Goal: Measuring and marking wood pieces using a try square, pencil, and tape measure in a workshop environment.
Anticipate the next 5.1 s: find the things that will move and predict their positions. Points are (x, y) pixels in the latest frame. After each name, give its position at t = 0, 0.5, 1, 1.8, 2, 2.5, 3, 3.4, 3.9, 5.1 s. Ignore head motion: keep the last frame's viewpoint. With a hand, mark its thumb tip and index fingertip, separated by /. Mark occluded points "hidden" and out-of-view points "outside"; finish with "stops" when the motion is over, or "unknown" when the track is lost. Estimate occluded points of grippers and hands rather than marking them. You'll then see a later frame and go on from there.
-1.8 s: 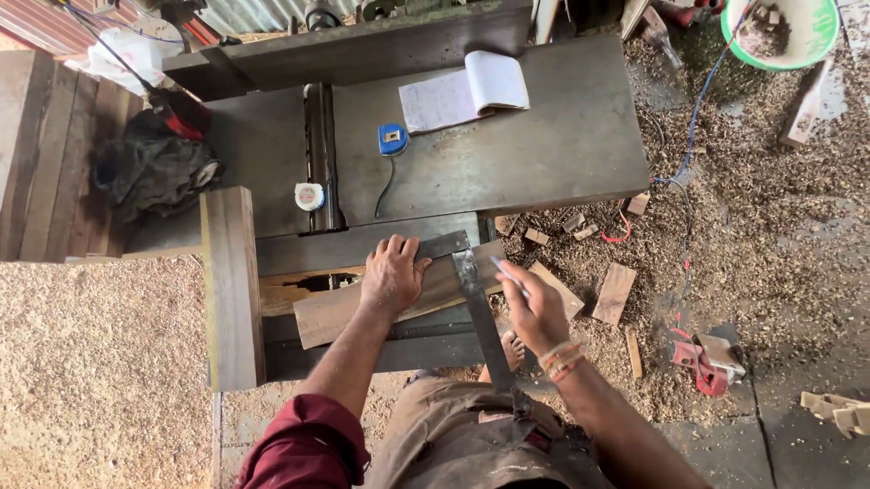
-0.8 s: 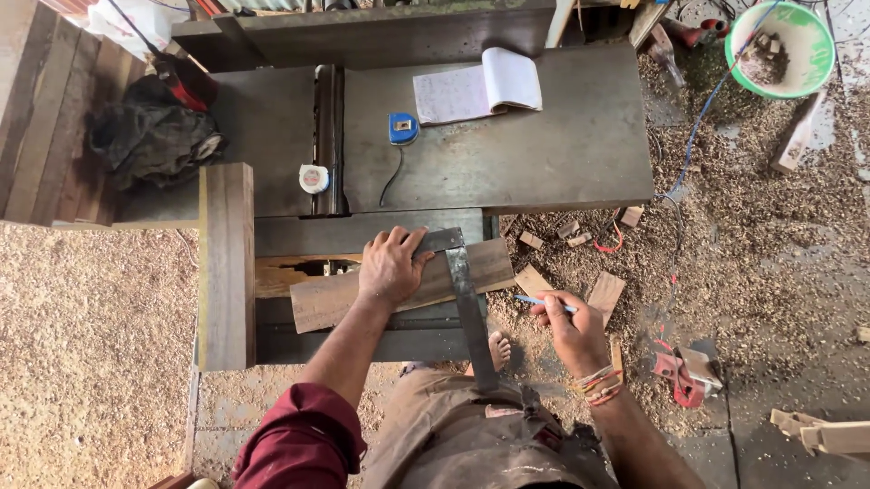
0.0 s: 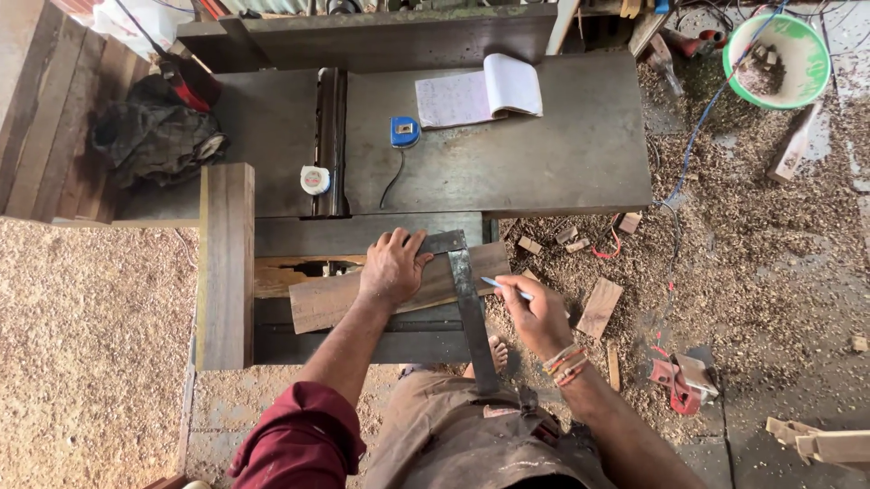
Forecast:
dark metal try square: (468, 296) (469, 292) (362, 270) (342, 274) (346, 274) (350, 269) (346, 263) (336, 237) (346, 265) (355, 259)
light blue pencil: (507, 288) (506, 314) (494, 266) (405, 288) (406, 289) (415, 287) (349, 301) (328, 296) (368, 286) (422, 272)
left hand: (432, 254)/(424, 231) (433, 251)/(423, 228) (373, 330)/(364, 338) (398, 342)/(394, 322) (402, 340)/(402, 320) (409, 337)/(408, 322) (410, 331)/(410, 312) (409, 334)/(409, 315) (412, 334)/(413, 319) (418, 330)/(417, 322)
right hand: (504, 286)/(498, 279) (495, 306)/(498, 307) (487, 277)/(483, 265) (422, 343)/(409, 305) (420, 341)/(409, 305) (425, 337)/(418, 301) (343, 302)/(347, 308) (321, 296)/(328, 301) (367, 298)/(360, 290) (440, 326)/(429, 296)

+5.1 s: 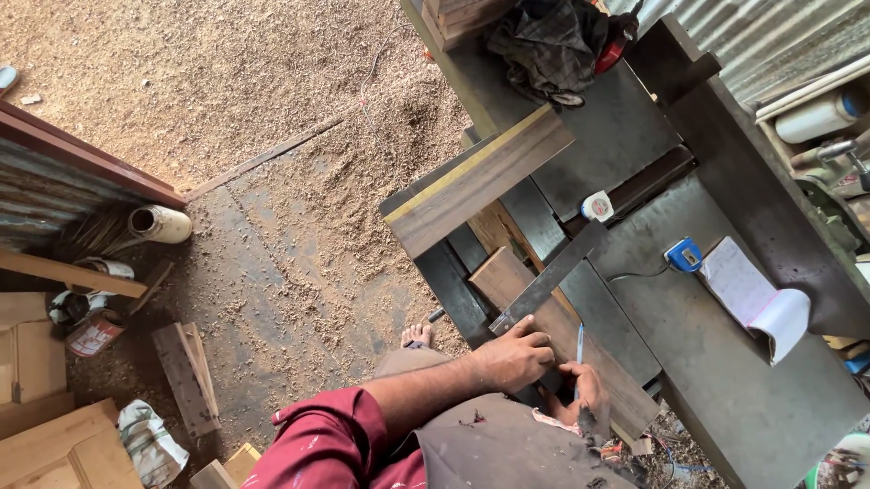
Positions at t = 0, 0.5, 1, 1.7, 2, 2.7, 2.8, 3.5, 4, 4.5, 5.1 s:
dark metal try square: (548, 280) (548, 281) (549, 281) (550, 279) (548, 280) (543, 280) (539, 283) (523, 263) (523, 260) (517, 263) (553, 256)
light blue pencil: (579, 348) (581, 349) (581, 350) (581, 351) (563, 331) (568, 305) (565, 333) (558, 339) (559, 337) (549, 244) (523, 284)
left hand: (532, 377)/(534, 370) (535, 377)/(536, 372) (534, 379)/(537, 372) (532, 378)/(538, 371) (528, 374)/(544, 364) (529, 378)/(537, 369) (526, 377)/(533, 368) (507, 350)/(526, 341) (505, 348)/(525, 341) (505, 357)/(525, 343) (522, 366)/(535, 353)
right hand: (542, 391)/(563, 366) (545, 391)/(565, 368) (544, 390)/(566, 369) (543, 390)/(565, 369) (556, 331)/(547, 325) (553, 298)/(550, 295) (555, 331)/(556, 323) (524, 365)/(546, 345) (533, 353)/(547, 337) (532, 242)/(532, 248) (509, 278)/(504, 274)

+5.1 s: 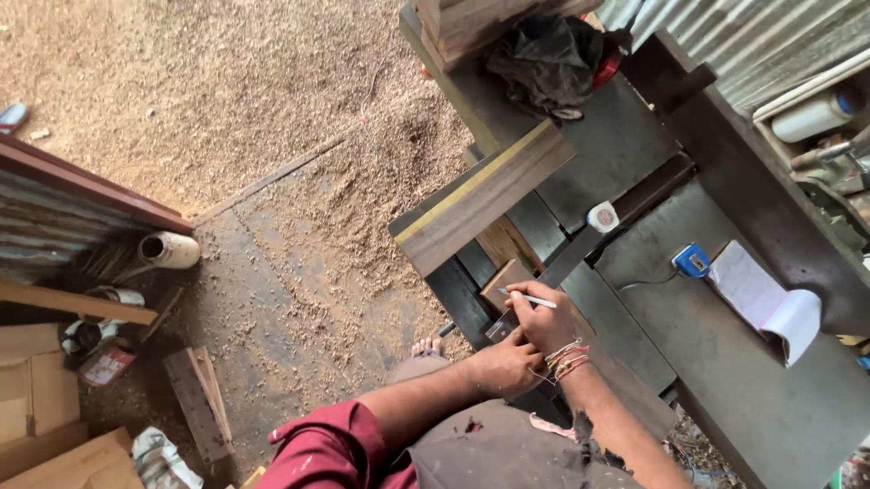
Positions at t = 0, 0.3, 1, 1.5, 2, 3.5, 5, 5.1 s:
dark metal try square: (559, 269) (560, 270) (590, 318) (701, 447) (706, 487) (631, 449) (631, 417) (621, 394)
light blue pencil: (530, 299) (540, 294) (640, 346) outside outside (690, 444) (689, 488) outside
short brown wooden plank: (578, 348) (578, 348) (578, 348) (578, 353) (567, 363) (589, 372) (594, 366) (578, 385)
left hand: (533, 380)/(545, 367) (535, 380)/(552, 366) (580, 388)/(597, 363) (576, 395)/(615, 348) (568, 387)/(600, 384) (638, 398)/(646, 369) (611, 367)/(619, 337) (590, 351)/(592, 318)
right hand: (516, 293)/(510, 289) (525, 287)/(519, 282) (615, 340)/(630, 317) outside outside (699, 468)/(693, 443) outside/(682, 477) outside/(691, 480)

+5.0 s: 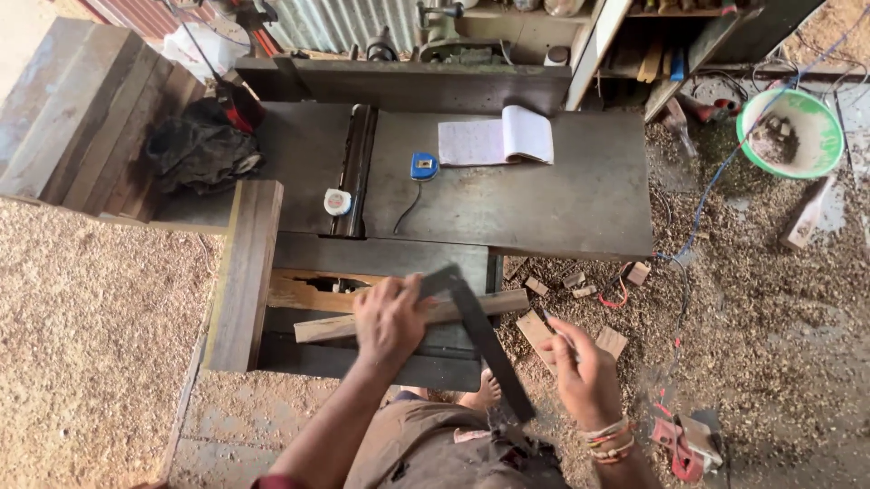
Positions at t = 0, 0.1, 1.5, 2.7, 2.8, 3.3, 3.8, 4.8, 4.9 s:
dark metal try square: (474, 321) (456, 311) (363, 298) (365, 301) (365, 301) (369, 300) (355, 275) (561, 306) (587, 306)
light blue pencil: (556, 327) (561, 324) (432, 325) (441, 326) (442, 326) (375, 329) (341, 329) (603, 352) (617, 362)
short brown wooden plank: (412, 315) (415, 338) (415, 338) (415, 338) (415, 338) (415, 338) (415, 338) (412, 349) (418, 357)
left hand: (427, 302)/(414, 276) (404, 306)/(385, 283) (416, 362)/(414, 342) (408, 369)/(409, 346) (407, 369)/(409, 344) (413, 370)/(417, 343) (409, 372)/(414, 342) (425, 372)/(425, 334) (428, 382)/(430, 336)
right hand: (554, 342)/(548, 324) (559, 338)/(553, 320) (428, 365)/(422, 334) (437, 371)/(437, 343) (437, 371)/(438, 343) (378, 325)/(372, 331) (334, 310)/(338, 316) (565, 363)/(587, 351) (579, 365)/(600, 358)

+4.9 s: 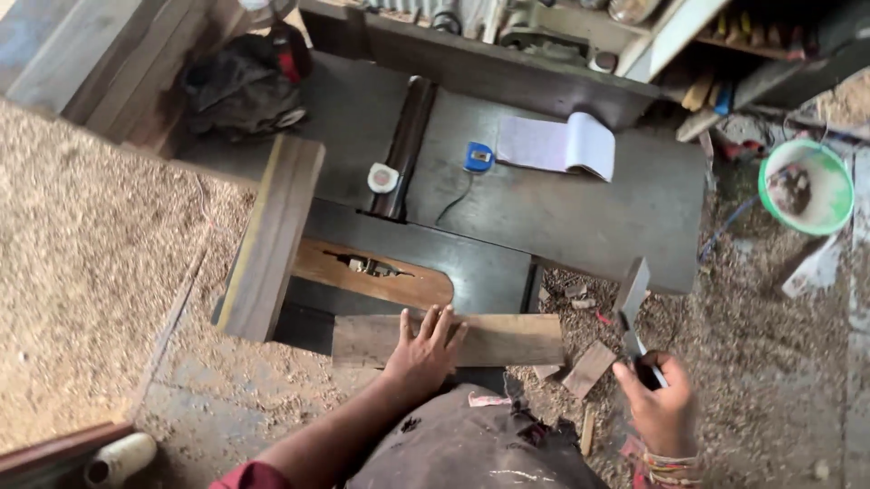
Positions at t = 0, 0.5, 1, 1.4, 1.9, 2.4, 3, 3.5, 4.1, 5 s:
dark metal try square: (629, 312) (555, 341) (536, 328) (534, 322) (534, 319) (538, 322) (540, 331) (544, 346) (417, 322) (436, 323)
light blue pencil: (654, 371) (581, 355) (569, 328) (561, 331) (558, 330) (562, 330) (584, 360) (613, 403) (567, 340) (482, 341)
short brown wooden plank: (447, 341) (463, 335) (475, 325) (473, 312) (477, 302) (477, 305) (475, 309) (471, 326) (451, 354) (451, 354)
left hand: (457, 367)/(463, 322) (502, 316)/(503, 276) (495, 309)/(498, 276) (486, 313)/(508, 280) (494, 312)/(512, 276) (480, 310)/(513, 280) (483, 311)/(510, 281) (487, 307)/(507, 278) (435, 386)/(437, 389) (452, 372)/(475, 384)
right hand: (615, 369)/(635, 365) (562, 359)/(566, 346) (536, 352)/(559, 326) (526, 352)/(549, 330) (527, 349)/(547, 328) (530, 345)/(550, 331) (585, 363)/(573, 352) (607, 401)/(596, 390) (567, 352)/(561, 337) (512, 391)/(490, 362)

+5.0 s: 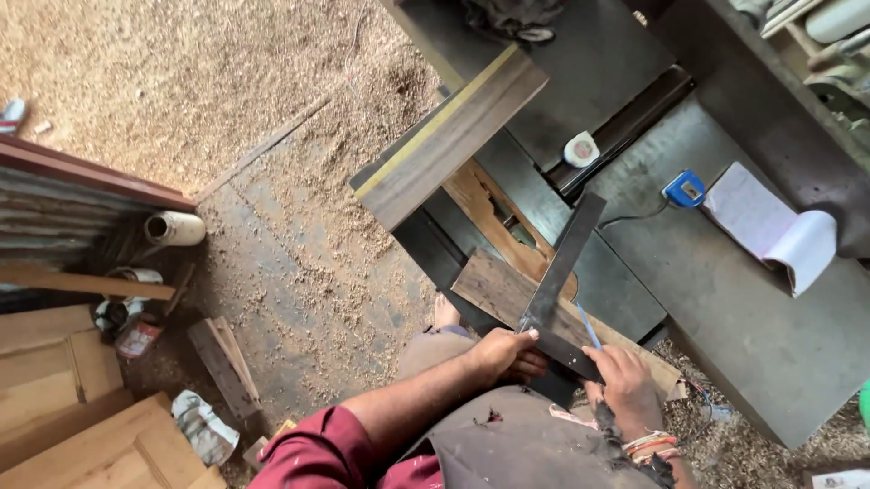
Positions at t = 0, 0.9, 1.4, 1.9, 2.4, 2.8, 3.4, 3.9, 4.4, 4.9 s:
dark metal try square: (552, 285) (477, 340) (511, 327) (509, 315) (512, 309) (511, 305) (511, 310) (495, 336) (493, 331) (513, 318)
light blue pencil: (590, 329) (566, 311) (616, 294) (616, 291) (615, 277) (612, 274) (611, 277) (513, 298) (498, 297) (667, 261)
left hand: (533, 334)/(543, 357) (577, 387)/(579, 371) (600, 328)/(597, 296) (600, 303)/(594, 274) (598, 291)/(587, 266) (596, 287)/(588, 263) (597, 290)/(585, 268) (559, 288)/(575, 293) (595, 318)/(588, 293) (620, 330)/(618, 302)
right hand: (586, 386)/(587, 351) (589, 344)/(579, 327) (620, 317)/(619, 307) (603, 305)/(607, 297) (600, 295)/(605, 284) (598, 290)/(603, 282) (598, 292)/(602, 285) (522, 291)/(510, 292) (503, 290)/(499, 292) (644, 277)/(643, 260)

